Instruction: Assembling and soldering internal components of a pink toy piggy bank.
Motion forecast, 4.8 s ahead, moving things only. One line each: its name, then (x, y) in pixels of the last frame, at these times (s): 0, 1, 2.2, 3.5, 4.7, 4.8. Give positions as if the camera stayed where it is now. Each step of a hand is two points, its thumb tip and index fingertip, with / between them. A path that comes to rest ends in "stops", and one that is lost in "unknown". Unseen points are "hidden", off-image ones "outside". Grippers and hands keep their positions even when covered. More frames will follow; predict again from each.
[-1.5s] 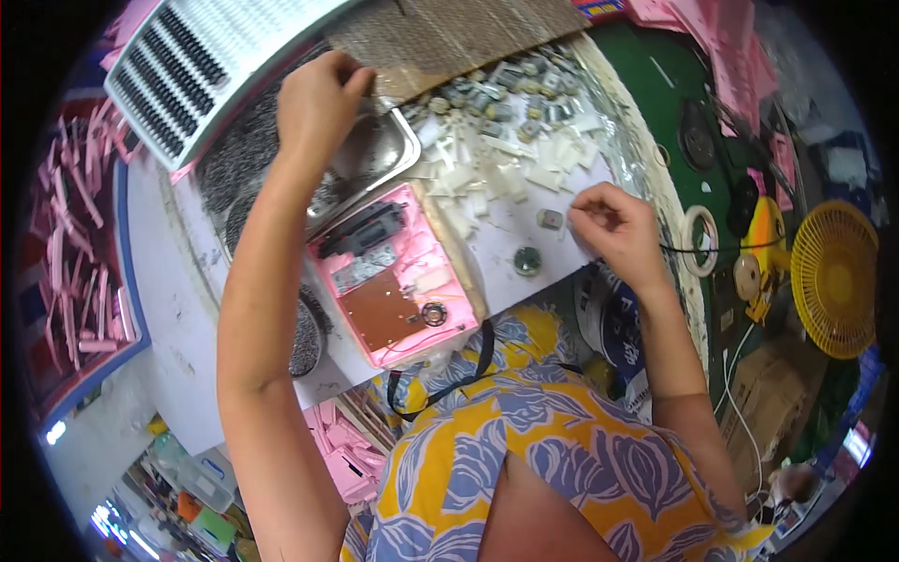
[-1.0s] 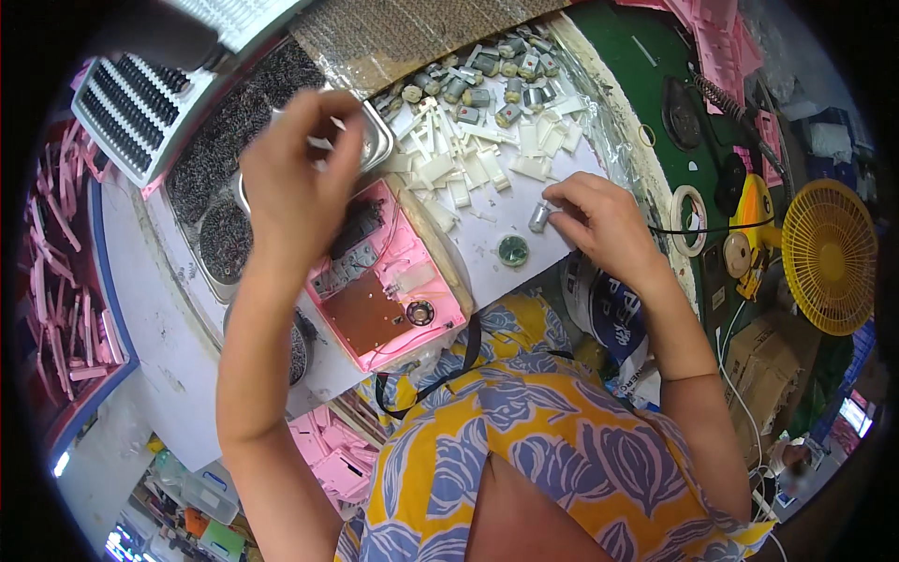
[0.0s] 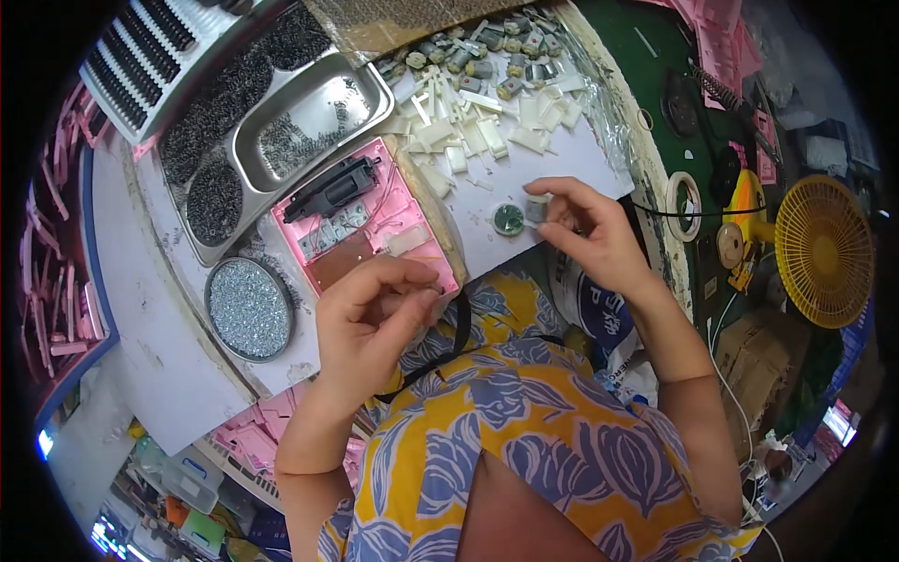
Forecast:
small silver motor: (535, 209) (467, 270) (471, 246) (360, 214) (390, 202) (390, 202)
left hand: (427, 298)/(428, 282) (453, 303)/(429, 259) (385, 212)/(371, 207) (354, 243)/(338, 225) (363, 241)/(363, 233) (366, 241)/(364, 235)
right hand: (546, 232)/(531, 191) (478, 302)/(453, 242) (490, 259)/(470, 228) (377, 224)/(373, 215) (678, 145)/(690, 132) (745, 158)/(747, 150)

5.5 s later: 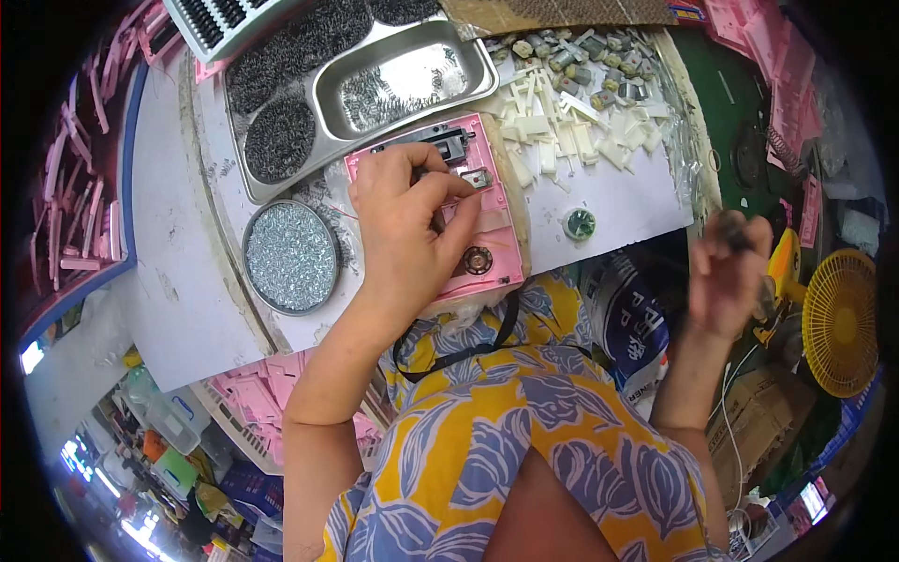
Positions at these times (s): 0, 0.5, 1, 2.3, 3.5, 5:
black soldering iron: (736, 242) (604, 229) (601, 233) (620, 230) (605, 227) (602, 226)
right hand: (752, 263)/(743, 213) (577, 231)/(590, 207) (569, 237)/(583, 212) (595, 235)/(616, 210) (569, 231)/(589, 202) (574, 233)/(596, 204)

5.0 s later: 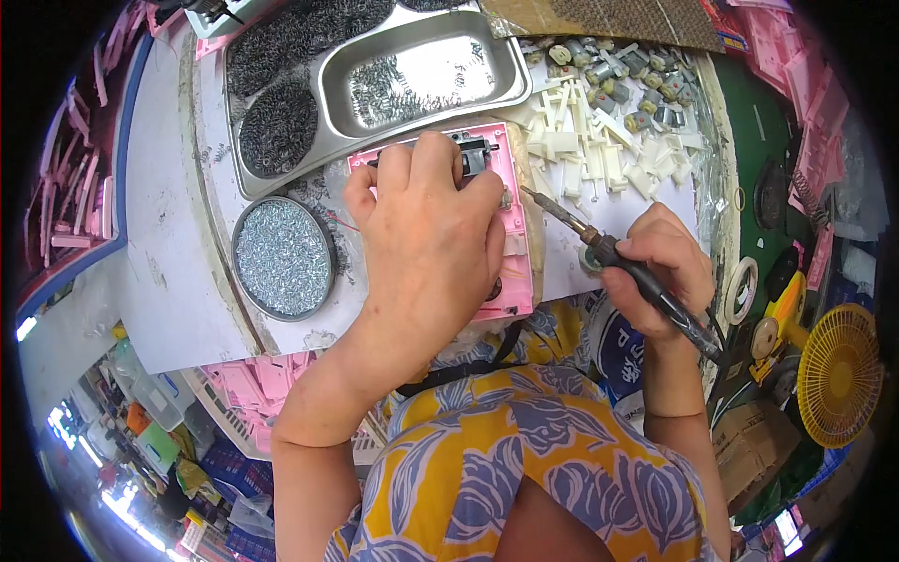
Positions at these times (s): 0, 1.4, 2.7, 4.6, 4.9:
black soldering iron: (628, 270) (511, 192) (567, 263) (670, 270) (679, 286)
left hand: (488, 212)/(483, 202) (442, 220)/(444, 211) (432, 200)/(418, 202) (464, 270)/(460, 257) (496, 289)/(502, 275)
right hand: (596, 271)/(624, 243) (466, 208)/(459, 139) (535, 261)/(537, 239) (644, 266)/(665, 238) (653, 282)/(675, 253)

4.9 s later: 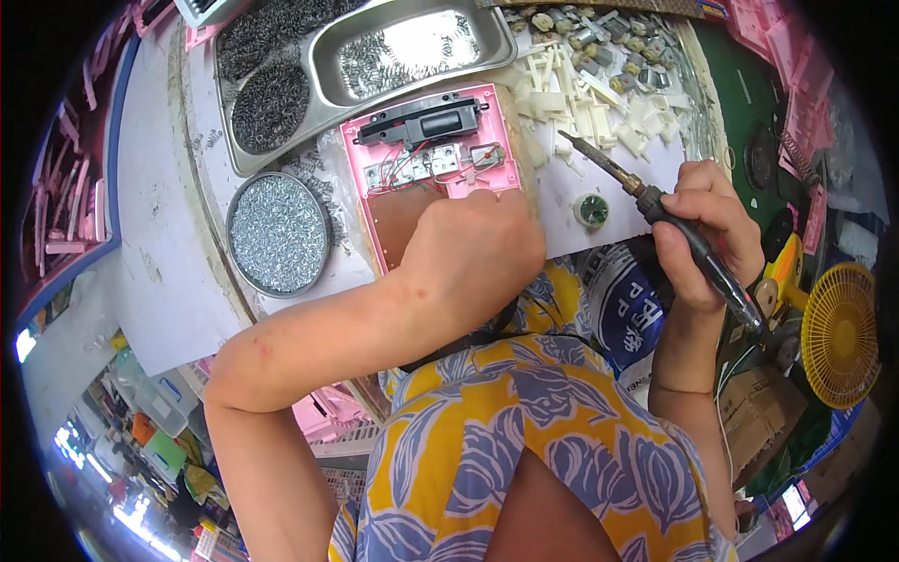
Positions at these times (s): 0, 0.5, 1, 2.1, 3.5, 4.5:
black soldering iron: (677, 229) (668, 215) (644, 273) (619, 274) (608, 281) (828, 274)
left hand: (494, 250)/(499, 236) (475, 231)/(479, 220) (470, 238)/(475, 226) (468, 242)/(476, 227) (483, 252)/(482, 241) (461, 236)/(471, 225)
right hand: (651, 227)/(670, 196) (638, 214)/(657, 183) (618, 277)/(632, 249) (588, 282)/(598, 255) (579, 290)/(585, 265) (832, 240)/(830, 239)

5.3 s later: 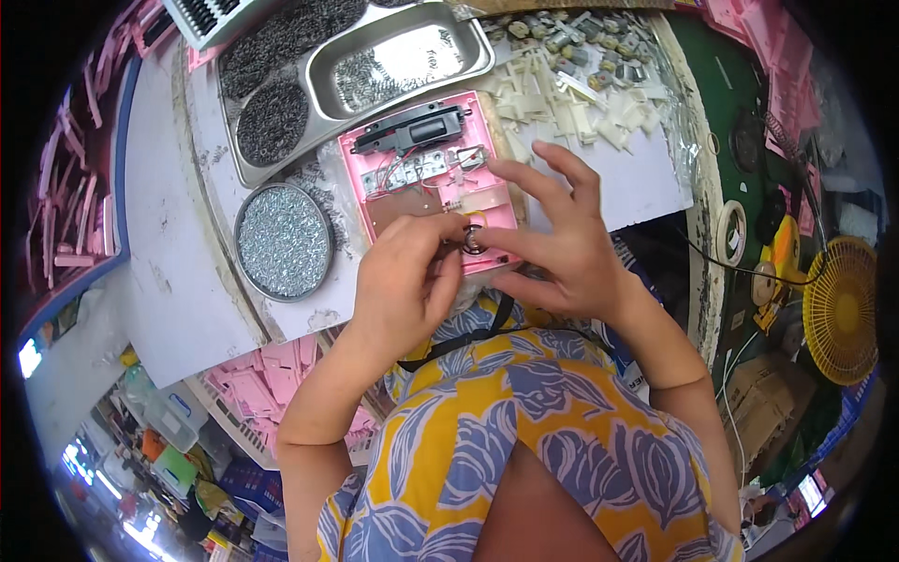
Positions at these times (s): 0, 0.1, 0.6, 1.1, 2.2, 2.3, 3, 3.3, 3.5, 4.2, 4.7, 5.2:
left hand: (454, 255)/(457, 228) (455, 251)/(459, 226) (426, 185)/(429, 163) (425, 189)/(426, 168) (434, 200)/(432, 184) (434, 200)/(432, 184) (437, 201)/(435, 181) (448, 199)/(459, 168) (453, 200)/(467, 162) (431, 269)/(456, 188) (418, 282)/(450, 186) (377, 222)/(373, 136)
right hand: (507, 270)/(500, 235) (494, 259)/(489, 222) (475, 164)/(504, 157) (484, 186)/(487, 177) (488, 179)/(486, 151) (488, 180)/(486, 152) (488, 186)/(489, 178) (514, 148)/(525, 134) (494, 151)/(507, 149) outside unknown

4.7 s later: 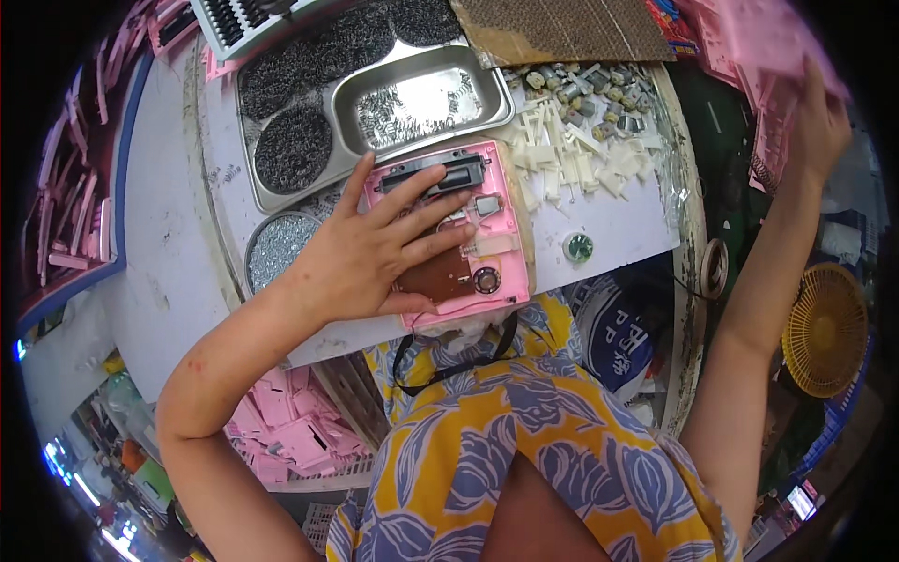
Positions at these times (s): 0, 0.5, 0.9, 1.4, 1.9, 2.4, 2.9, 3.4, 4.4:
pink plastic cover panel: (775, 39) (408, 183) (463, 227) (444, 238) stops
dark gray electric screwdriver: hidden hidden hidden hidden hidden hidden hidden (397, 1) (687, 239)
left hand: (433, 314)/(470, 226) (432, 268)/(421, 180) (436, 278)/(382, 201) (398, 287)/(374, 233) (436, 323)/(393, 260) (446, 330)/(396, 278) (312, 277)/(302, 277) (337, 257)/(327, 263) (317, 248)/(310, 241)
right hand: (802, 64)/(803, 56) (541, 199)/(569, 74) (515, 258)/(526, 195) (497, 271)/(491, 205) (500, 255)/(483, 197) (459, 316)/(419, 295) (445, 316)/(401, 274) outside (573, 293)/(541, 184)

